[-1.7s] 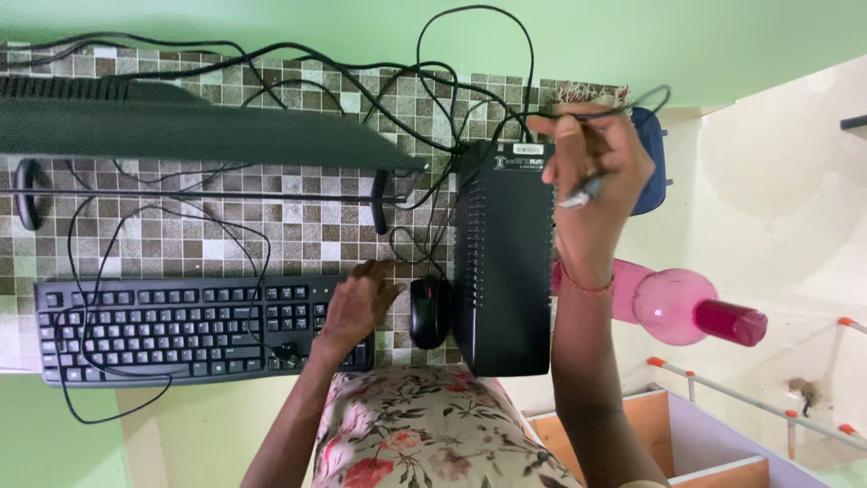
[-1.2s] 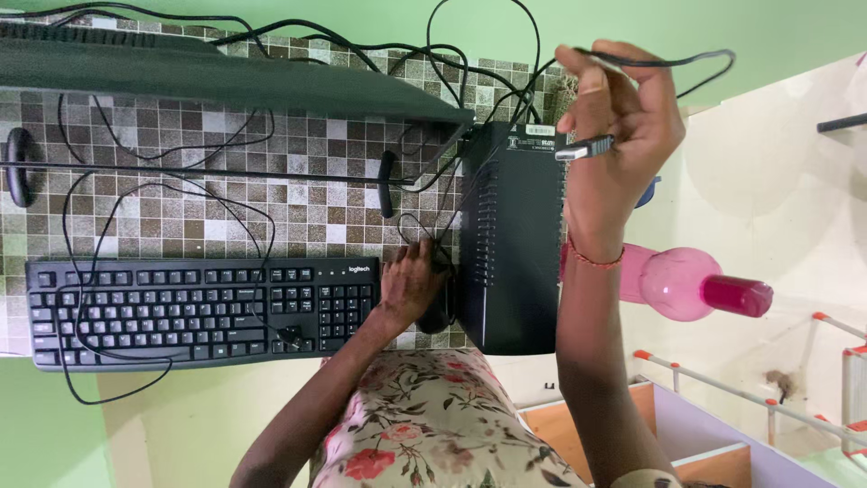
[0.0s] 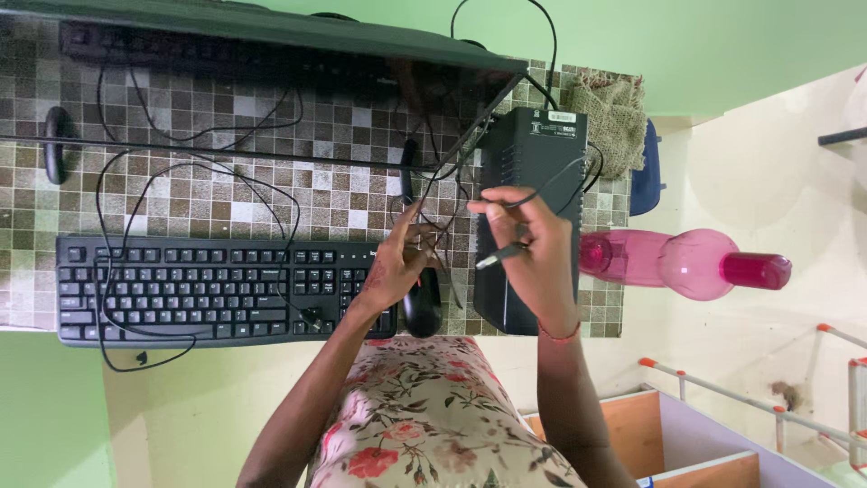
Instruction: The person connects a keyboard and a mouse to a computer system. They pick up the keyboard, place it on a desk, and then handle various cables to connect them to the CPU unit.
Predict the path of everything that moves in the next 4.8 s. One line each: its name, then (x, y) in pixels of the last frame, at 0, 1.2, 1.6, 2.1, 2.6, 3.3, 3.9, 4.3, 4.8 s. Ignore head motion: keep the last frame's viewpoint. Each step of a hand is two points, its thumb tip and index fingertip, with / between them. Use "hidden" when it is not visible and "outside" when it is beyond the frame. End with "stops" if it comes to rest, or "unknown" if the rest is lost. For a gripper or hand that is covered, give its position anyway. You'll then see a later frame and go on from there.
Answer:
black mouse USB cable: (481, 206) (467, 201) (450, 172) (474, 205) (482, 215) (483, 167) (392, 216) (413, 227) (454, 217)
left hand: (423, 253)/(419, 203) (444, 264)/(444, 249) (416, 260)/(421, 243) (414, 268)/(427, 268) (385, 277)/(390, 290) (380, 206)/(394, 190) (378, 300)/(396, 306) (276, 247)/(282, 281) (449, 236)/(459, 189)
right hand: (494, 208)/(492, 198) (495, 241)/(486, 219) (538, 228)/(544, 213) (440, 260)/(440, 256) (556, 188)/(557, 181) (607, 234)/(621, 229) (425, 258)/(425, 221) (471, 223)/(466, 214) (459, 216)/(461, 204)

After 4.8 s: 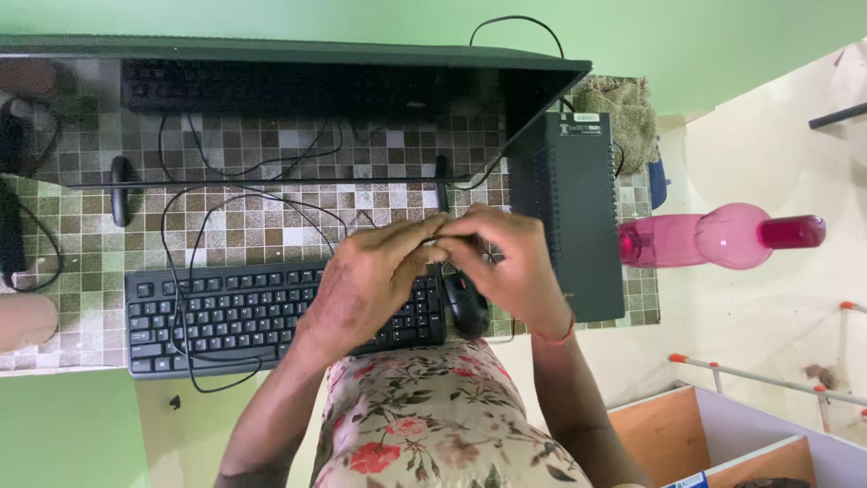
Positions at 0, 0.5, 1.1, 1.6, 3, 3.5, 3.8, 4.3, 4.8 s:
black mouse USB cable: (436, 241) (366, 218) (434, 224) (366, 212) (389, 236) (422, 263) (289, 242) (435, 256) (512, 225)
left hand: (433, 259)/(439, 216) (168, 234)/(186, 230) (366, 242)/(387, 224) (130, 189)/(156, 191) (111, 222)/(128, 228) (420, 271)/(418, 259) (79, 218)/(100, 218) (383, 245)/(396, 242) (445, 243)/(436, 229)
right hand: (441, 241)/(442, 229) (470, 234)/(466, 226) (476, 250)/(473, 241) (531, 237)/(524, 218) (481, 235)/(475, 229) (440, 266)/(434, 256) (452, 265)/(447, 261) (456, 281)/(456, 233) (549, 201)/(538, 199)

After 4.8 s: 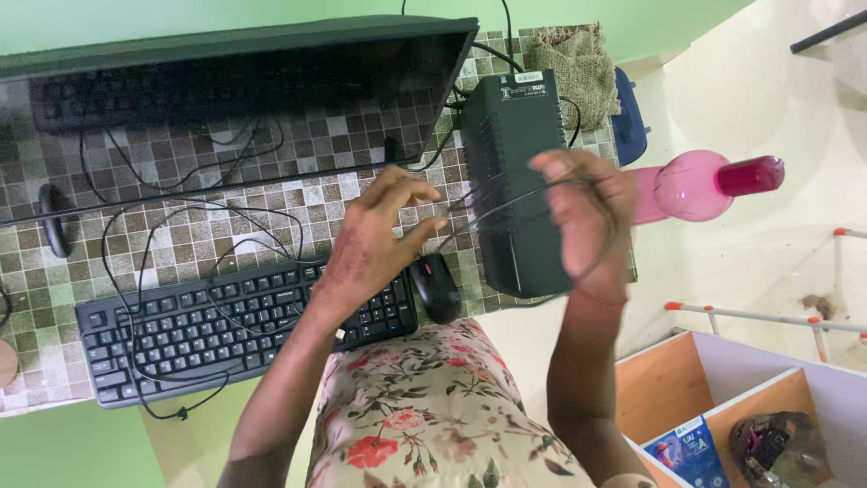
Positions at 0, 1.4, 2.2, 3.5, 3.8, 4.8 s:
black mouse USB cable: (515, 201) (452, 223) (554, 162) (633, 155) (634, 141) (477, 179)
left hand: (442, 222)/(433, 206) (408, 216)/(419, 209) (435, 233)/(436, 210) (378, 249)/(402, 243) (339, 213)/(345, 207) (400, 186)/(419, 177)
right hand: (555, 174)/(543, 172) (474, 227)/(472, 205) (567, 139)/(567, 120) (629, 150)/(629, 136) (635, 128)/(627, 121) (529, 146)/(445, 152)

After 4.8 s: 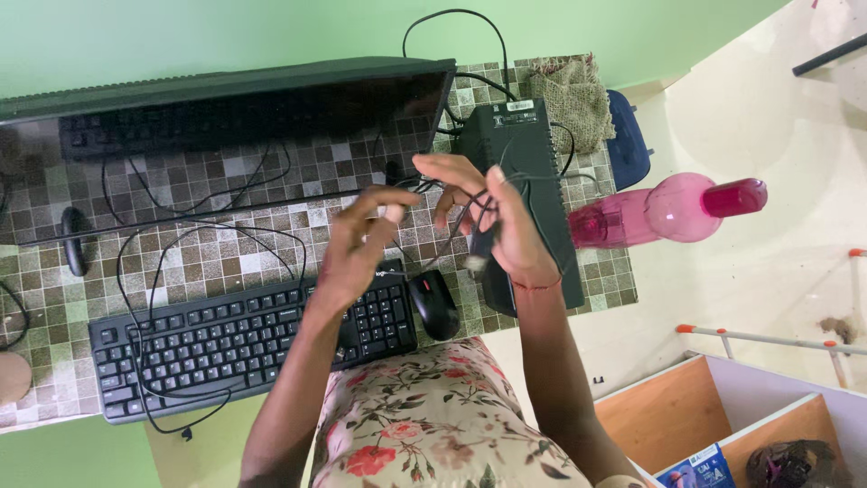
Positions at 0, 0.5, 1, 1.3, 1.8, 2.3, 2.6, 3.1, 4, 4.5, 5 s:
black wired mouse: (433, 305) (433, 305) (433, 305) (433, 305) (433, 305) (433, 305) (433, 305) (434, 283) (435, 268) (424, 275) (424, 275)
black mouse USB cable: (461, 197) (476, 208) (461, 198) (476, 203) (475, 184) (497, 135) (569, 99) (593, 137) (566, 161) (548, 171) (548, 140)
left hand: (388, 208)/(405, 198) (451, 262)/(451, 229) (434, 220)/(431, 209) (454, 226)/(446, 215) (451, 225)/(441, 201) (473, 248)/(457, 215) (459, 253)/(438, 212) (466, 314)/(454, 251) (451, 311)/(460, 271) (362, 224)/(344, 211) (415, 199)/(413, 198)
right hand: (506, 163)/(428, 173) (437, 206)/(400, 175) (448, 210)/(429, 217) (468, 214)/(452, 177) (465, 204)/(463, 198) (499, 173)/(502, 176) (540, 107)/(531, 115) (571, 136)/(567, 120) (517, 169)/(511, 158) (519, 179)/(515, 162) (527, 153)/(522, 135)

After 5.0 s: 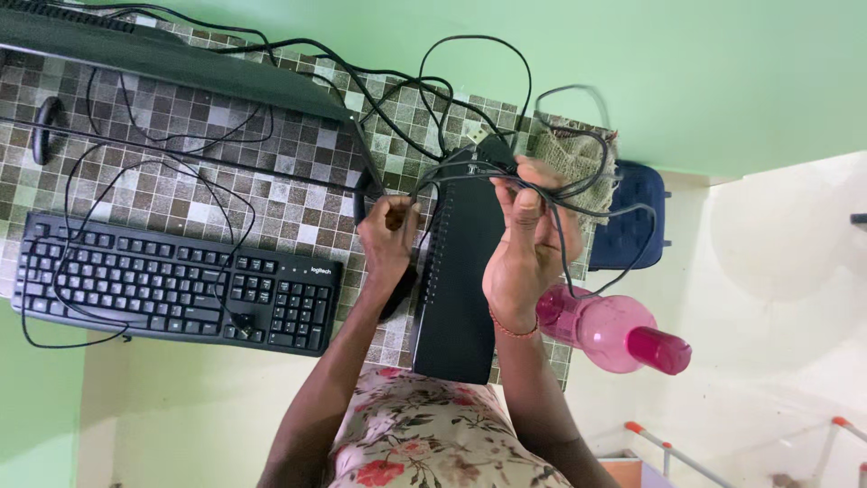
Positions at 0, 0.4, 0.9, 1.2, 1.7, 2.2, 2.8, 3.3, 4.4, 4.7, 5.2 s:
black wired mouse: (400, 293) (392, 264) (411, 281) (426, 259) (437, 253) (413, 262) (410, 284) (398, 278) (429, 272) stops
black mouse USB cable: (555, 187) (567, 158) (493, 153) (493, 138) (467, 127) (464, 172) (457, 177) (442, 169) stops
black keyboard USB cable: (149, 163) (149, 163) (149, 163) (149, 163) (149, 163) (149, 163) (149, 163) (149, 163) (104, 164) (61, 136) (146, 150)
left hand: (414, 206)/(412, 204) (406, 255)/(399, 236) (419, 284)/(414, 264) (431, 252)/(432, 238) (450, 243)/(450, 234) (429, 234)/(434, 226) (430, 265)/(434, 251) (414, 263)/(411, 239) (89, 293)/(15, 276) (80, 266)/outside (46, 262)/(28, 254)
right hand: (525, 196)/(526, 176) (534, 165)/(537, 142) (471, 153)/(463, 142) (466, 158)/(465, 154) (470, 144)/(461, 135) (474, 196)/(461, 177) (488, 157)/(511, 194) (482, 193)/(504, 217) (244, 298)/(257, 296) (287, 261)/(288, 261) (300, 280)/(309, 268)

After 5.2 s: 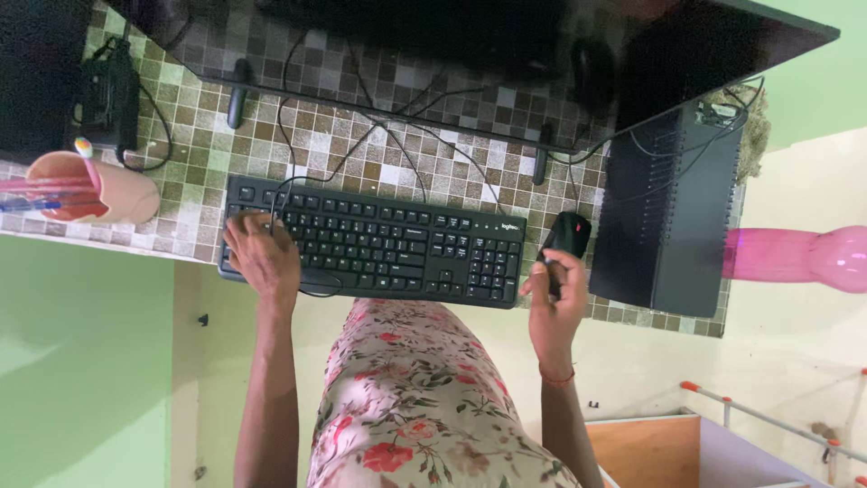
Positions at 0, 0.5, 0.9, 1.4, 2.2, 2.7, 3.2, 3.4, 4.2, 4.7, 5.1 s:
black keyboard USB cable: (379, 125) (482, 162) (542, 148) (533, 156) (548, 158) (555, 167) (613, 192) (612, 190) (739, 245) (729, 319) (726, 304)
left hand: (277, 229)/(266, 222) (303, 177)/(311, 162) (520, 217)/(520, 165) (482, 182)/(481, 161) (459, 177)/(461, 151) (505, 204)/(517, 184) (539, 229)/(550, 226) (547, 226)/(557, 212) (519, 178)/(526, 119) (507, 195)/(513, 156) (483, 329)/(512, 250)
right hand: (534, 267)/(541, 254) (745, 309)/(759, 305) (720, 330)/(736, 323) (708, 326)/(718, 316) (656, 299)/(666, 287) (584, 279)/(587, 266) (553, 274)/(574, 256) (560, 282)/(574, 272) (722, 338)/(715, 358) (720, 350)/(717, 370) (663, 318)/(667, 338)

